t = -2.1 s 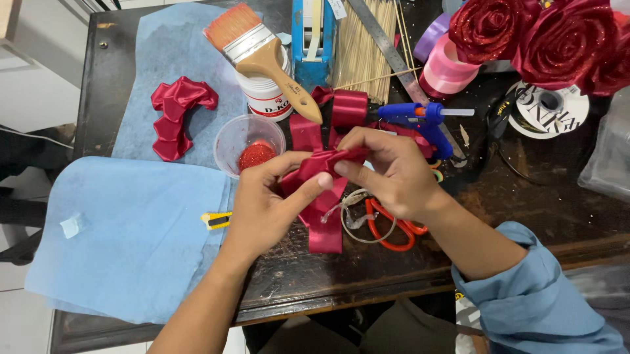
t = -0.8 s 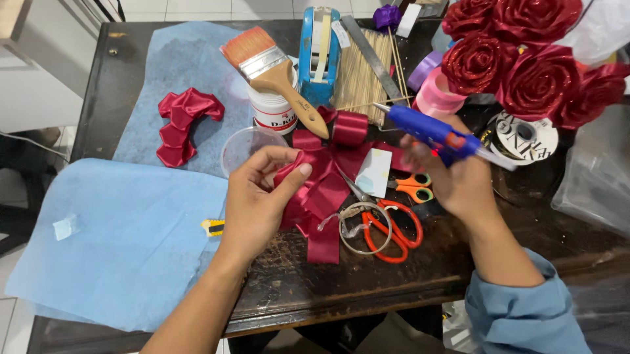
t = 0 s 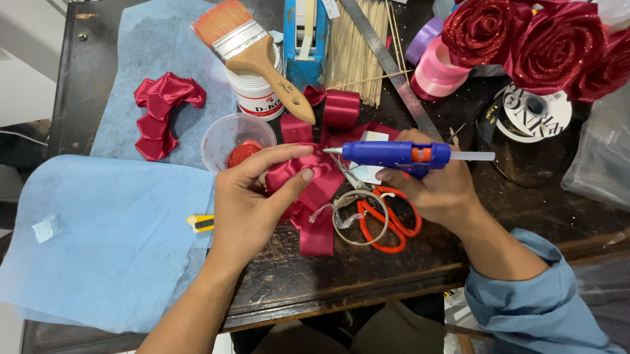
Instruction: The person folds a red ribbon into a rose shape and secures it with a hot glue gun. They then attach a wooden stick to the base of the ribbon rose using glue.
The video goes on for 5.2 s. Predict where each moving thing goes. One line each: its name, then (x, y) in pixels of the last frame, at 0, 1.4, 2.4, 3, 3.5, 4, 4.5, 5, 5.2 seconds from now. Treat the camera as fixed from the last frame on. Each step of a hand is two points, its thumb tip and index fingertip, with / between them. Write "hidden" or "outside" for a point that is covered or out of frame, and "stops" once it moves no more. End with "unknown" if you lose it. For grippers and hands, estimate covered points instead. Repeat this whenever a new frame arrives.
blue hot glue gun: (404, 157) (414, 116) stops
red satin ribbon petal strip: (298, 175) (230, 140) (302, 148) (292, 153) (297, 167) (307, 170) (307, 172) stops
left hand: (313, 175)/(309, 148) (236, 144)/(177, 103) (284, 151)/(271, 150) (276, 148)/(269, 139) (284, 155)/(285, 138) (304, 168)/(307, 154) (306, 171)/(305, 160) (302, 174)/(304, 160) (301, 179)/(308, 166)
right hand: (378, 169)/(395, 165) (288, 196)/(299, 181) (338, 133)/(339, 124) (326, 151)/(329, 138) (318, 156)/(314, 154) (323, 155)/(317, 155) (320, 156)/(315, 154) (317, 164)/(311, 154) (320, 167)/(313, 160)

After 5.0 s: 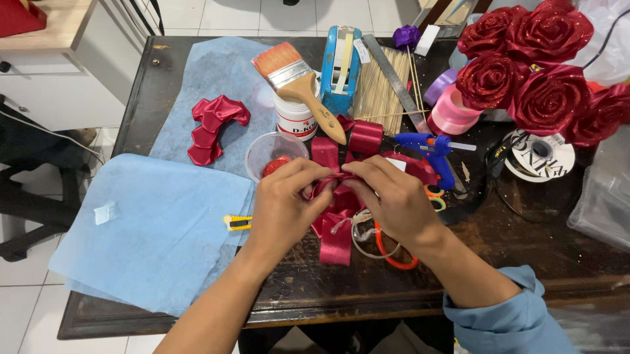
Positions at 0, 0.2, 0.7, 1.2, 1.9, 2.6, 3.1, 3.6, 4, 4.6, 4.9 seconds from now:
red satin ribbon petal strip: (337, 184) (337, 186) (340, 182) (351, 180) (356, 178) (347, 177) (303, 149) (276, 204) (298, 243) stops
left hand: (332, 185)/(336, 172) (332, 188)/(340, 177) (340, 185)/(345, 165) (346, 195)/(345, 162) (346, 190)/(346, 150) (337, 174)/(343, 148) (285, 142)/(291, 125) (280, 190)/(287, 193) (300, 226)/(307, 208) (206, 141)/(189, 126) (211, 143)/(185, 121)
right hand: (346, 177)/(342, 168) (347, 181)/(343, 174) (350, 177)/(347, 175) (353, 170)/(357, 174) (358, 165)/(362, 167) (353, 170)/(360, 151) (367, 161)/(359, 158) (366, 157)/(357, 159) (365, 158)/(357, 160) (344, 177)/(344, 183) (348, 177)/(350, 187)

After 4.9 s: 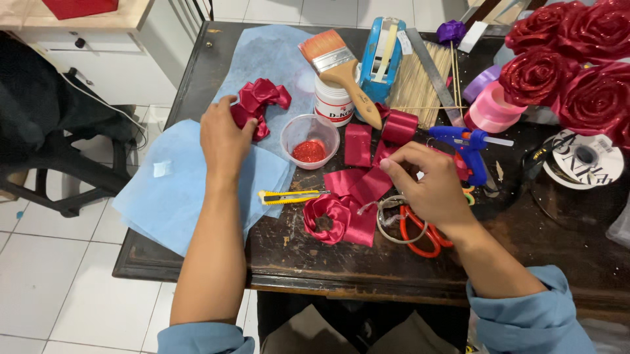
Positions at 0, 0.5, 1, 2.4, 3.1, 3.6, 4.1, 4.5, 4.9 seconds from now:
blue hot glue gun: (465, 142) (465, 142) (465, 142) (458, 142) (467, 135) (484, 136) (474, 140) stops
red satin ribbon petal strip: (252, 104) (267, 94) (337, 131) (365, 154) (362, 140) (356, 141) (343, 131) (334, 131) (345, 120)
left hand: (253, 122)/(233, 99) (250, 98)/(240, 101) (327, 129)/(320, 132) (368, 160)/(375, 127) (358, 147)/(361, 126) (356, 147)/(355, 130) (338, 134)/(339, 120) (331, 124)/(329, 113) (324, 118)/(311, 101)
right hand: (382, 159)/(383, 169) (415, 145)/(415, 161) (474, 167)/(507, 187) (429, 147)/(441, 162) (449, 146)/(453, 119) (469, 150)/(479, 146) (492, 149)/(528, 117) (348, 189)/(354, 137) (356, 129)/(369, 118)

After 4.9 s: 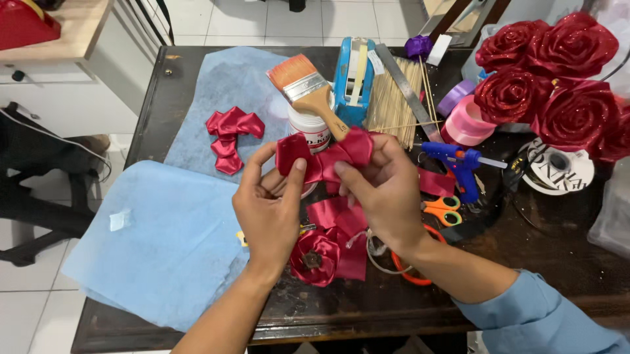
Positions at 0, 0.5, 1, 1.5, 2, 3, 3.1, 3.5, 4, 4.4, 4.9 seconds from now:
red satin ribbon petal strip: (325, 159) (329, 171) (328, 173) (332, 178) (336, 184) (343, 185) (349, 189) (350, 189) (340, 190) (317, 251) (315, 251)
left hand: (302, 160)/(286, 142) (307, 171)/(301, 155) (314, 178)/(312, 159) (326, 187)/(332, 170) (328, 186)/(334, 173) (325, 179)/(328, 153) (312, 168)/(329, 153) (324, 171)/(339, 166) (321, 175)/(325, 163) (255, 139)/(267, 138) (248, 137)/(263, 139)
right hand: (337, 167)/(350, 153) (351, 169)/(346, 166) (350, 174)/(335, 175) (346, 174)/(335, 174) (348, 182)/(343, 182) (351, 176)/(351, 177) (354, 175)/(354, 178) (353, 176)/(349, 176) (349, 182)/(348, 172) (313, 248)/(315, 233) (316, 247)/(309, 244)

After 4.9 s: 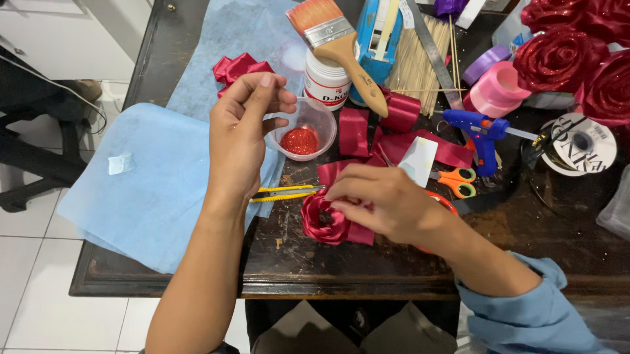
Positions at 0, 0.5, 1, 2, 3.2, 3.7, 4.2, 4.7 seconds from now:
blue hot glue gun: (482, 130) (482, 130) (482, 130) (482, 130) (490, 142) (462, 159) (462, 161) (487, 131)
red satin ribbon petal strip: (327, 211) (296, 222) (319, 222) stops
red satin ribbon petal strip: (237, 71) (237, 71) (237, 71) (232, 84) (370, 152) (379, 149) (381, 152) (377, 142)
left hand: (269, 76)/(284, 82) (248, 71)/(273, 80) (234, 92)/(232, 84) (228, 90)/(188, 60) (368, 152)/(381, 132) (379, 157)/(391, 142) (377, 159)/(386, 143) (364, 148)/(370, 130)
right hand: (332, 205)/(325, 201) (306, 255)/(281, 232) (367, 226)/(355, 205) (398, 185)/(401, 196) (468, 152)/(475, 146) (439, 169)/(451, 163) (436, 170)/(448, 165) (466, 138)/(489, 146)

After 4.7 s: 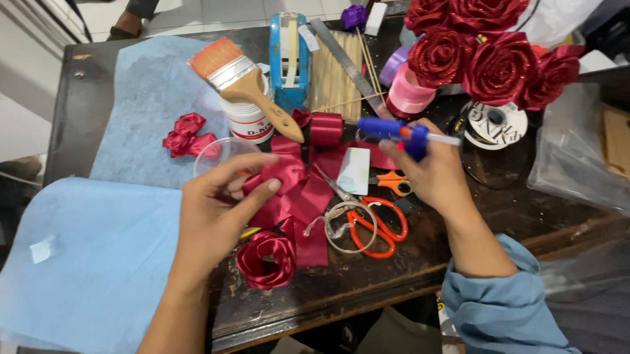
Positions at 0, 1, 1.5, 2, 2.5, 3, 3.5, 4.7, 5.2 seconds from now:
blue hot glue gun: (399, 135) (386, 131) stops
red satin ribbon petal strip: (278, 180) (246, 163) (247, 152) (219, 155) (219, 156) (219, 155) (220, 157) (230, 177) (231, 182)
left hand: (277, 183)/(278, 165) (241, 158)/(226, 138) (220, 153)/(203, 147) (200, 153)/(181, 144) (200, 153)/(193, 140) (207, 157)/(202, 142) (220, 160)/(209, 142) (226, 170)/(223, 155) (231, 174)/(217, 158)
right hand: (383, 144)/(405, 147) (277, 182)/(256, 177) (256, 158)/(263, 111) (240, 143)/(224, 144) (234, 154)/(227, 154) (235, 155)/(221, 163) (231, 156)/(218, 160) (236, 162)/(231, 160) (231, 160)/(229, 165)

